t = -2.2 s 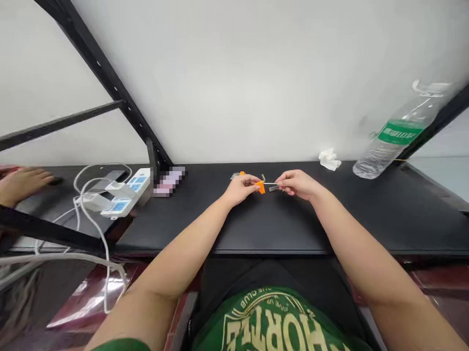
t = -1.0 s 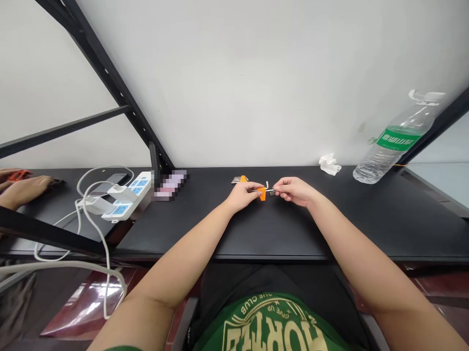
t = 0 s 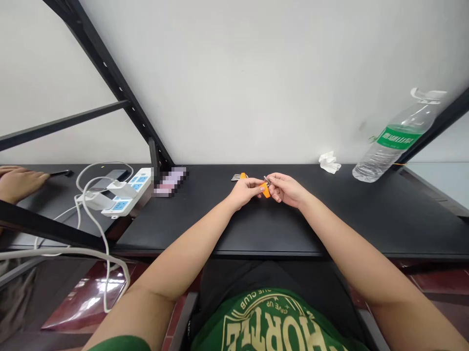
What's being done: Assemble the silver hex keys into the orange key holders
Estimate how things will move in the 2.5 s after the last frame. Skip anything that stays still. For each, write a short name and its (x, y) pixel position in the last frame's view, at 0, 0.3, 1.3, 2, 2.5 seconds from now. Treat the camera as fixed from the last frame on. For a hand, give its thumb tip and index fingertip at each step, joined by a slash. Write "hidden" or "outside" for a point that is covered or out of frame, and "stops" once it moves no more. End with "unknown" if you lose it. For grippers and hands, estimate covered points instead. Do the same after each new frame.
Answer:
silver hex key: hidden hidden (283, 186) (271, 184) (270, 184)
right hand: (268, 178)/(268, 181) (265, 180)/(267, 183) (291, 190)/(290, 187) (276, 188)/(277, 186) (269, 180)/(270, 183)

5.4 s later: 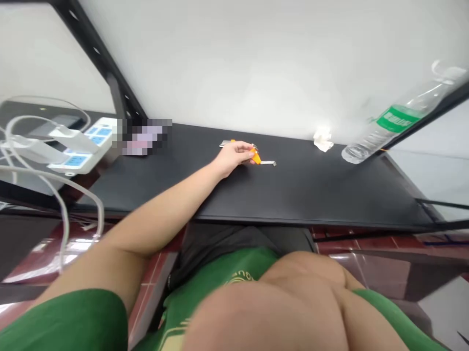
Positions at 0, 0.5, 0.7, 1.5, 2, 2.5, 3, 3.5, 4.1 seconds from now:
orange hex key holder: (256, 157) (253, 156) (248, 155) (246, 157) (249, 156) (250, 157) (251, 161) (250, 155) (253, 162)
silver hex key: hidden hidden hidden (268, 162) (259, 155) (260, 156) (261, 161) (257, 154) (256, 154)
left hand: (259, 153)/(256, 150) (255, 152)/(252, 149) (252, 151)/(250, 148) (251, 153)/(250, 150) (252, 156)/(250, 149) (251, 157)/(251, 150) (254, 162)/(253, 155) (254, 154)/(250, 150) (257, 169)/(258, 159)

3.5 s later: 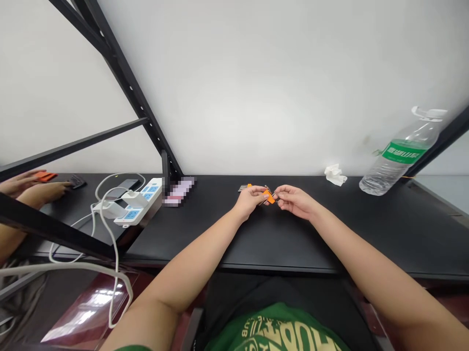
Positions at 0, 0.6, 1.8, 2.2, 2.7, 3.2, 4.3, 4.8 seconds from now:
silver hex key: hidden hidden (293, 197) (276, 198) (278, 201) (278, 193) hidden hidden
left hand: (273, 196)/(268, 192) (277, 210)/(277, 199) (271, 209)/(272, 196) (271, 203)/(271, 189) (273, 207)/(277, 194) (277, 203)/(276, 192) (273, 206)/(275, 193) (270, 205)/(269, 191)
right hand: (278, 195)/(277, 193) (272, 200)/(278, 200) (298, 205)/(299, 203) (282, 203)/(281, 203) (280, 202)/(282, 201) (275, 182)/(281, 194) (274, 197)/(281, 206) (292, 205)/(290, 207)

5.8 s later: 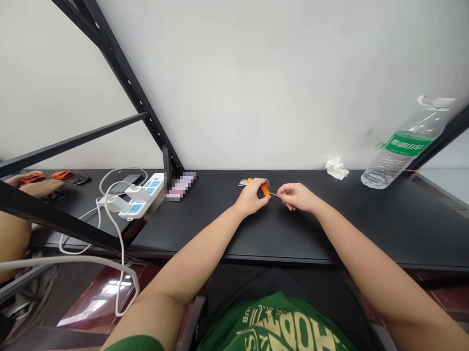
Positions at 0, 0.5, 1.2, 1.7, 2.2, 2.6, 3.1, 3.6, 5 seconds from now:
right hand: (282, 201)/(279, 199) (280, 199)/(280, 199) (280, 198)/(281, 197) (277, 182)/(278, 185) (272, 192)/(273, 198) (276, 193)/(283, 199) (285, 205)/(285, 205) (280, 202)/(279, 202) (279, 198)/(281, 197)

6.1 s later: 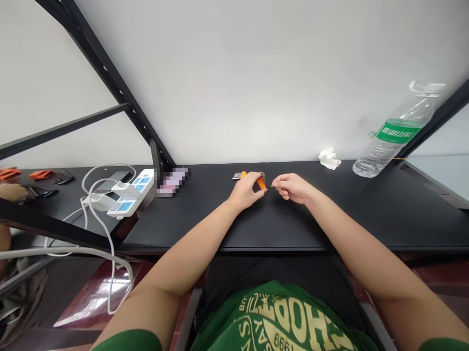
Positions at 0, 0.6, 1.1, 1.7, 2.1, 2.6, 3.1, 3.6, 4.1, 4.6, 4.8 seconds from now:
orange hex key holder: (261, 182) (254, 178) (241, 180) (275, 179) (267, 179) stops
orange hex key holder: (243, 175) (243, 175) (243, 175) (243, 178) (246, 184) (249, 184) (250, 187) (252, 188) (252, 189) (247, 188) (247, 188)
left hand: (265, 190)/(264, 177) (265, 185)/(261, 177) (266, 188)/(266, 178) (248, 182)/(245, 175) (252, 186)/(248, 182) (253, 187)/(251, 181) (254, 190)/(253, 183) (255, 192)/(255, 186) (254, 192)/(254, 185) (249, 192)/(250, 185) (249, 192)/(250, 185)
right hand: (271, 186)/(275, 186) (268, 177)/(269, 179) (262, 184)/(264, 179) (288, 177)/(290, 176) (256, 193)/(254, 185) (258, 184)/(253, 182) (258, 187)/(254, 186) (260, 187)/(262, 190) (269, 185)/(270, 187) (271, 185)/(274, 188) (279, 181)/(278, 182)

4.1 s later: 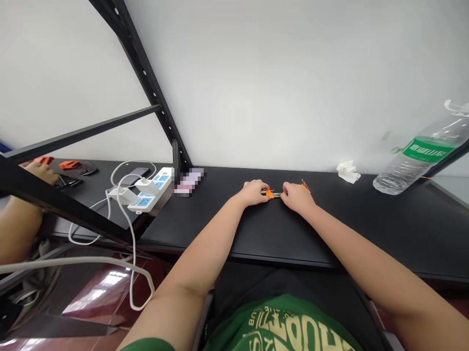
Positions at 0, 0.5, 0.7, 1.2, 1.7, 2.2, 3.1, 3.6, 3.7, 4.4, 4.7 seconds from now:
bunch of short silver hex keys: hidden hidden hidden hidden hidden (272, 191) (279, 188) stops
right hand: (285, 192)/(286, 194) (288, 192)/(290, 195) (295, 189)/(294, 189) (284, 190)/(283, 191) (284, 199)/(286, 198) (275, 195)/(276, 193) (286, 186)/(285, 189) (290, 190)/(291, 191) (290, 189)/(291, 189) (294, 188)/(291, 188) (286, 189)/(285, 186)

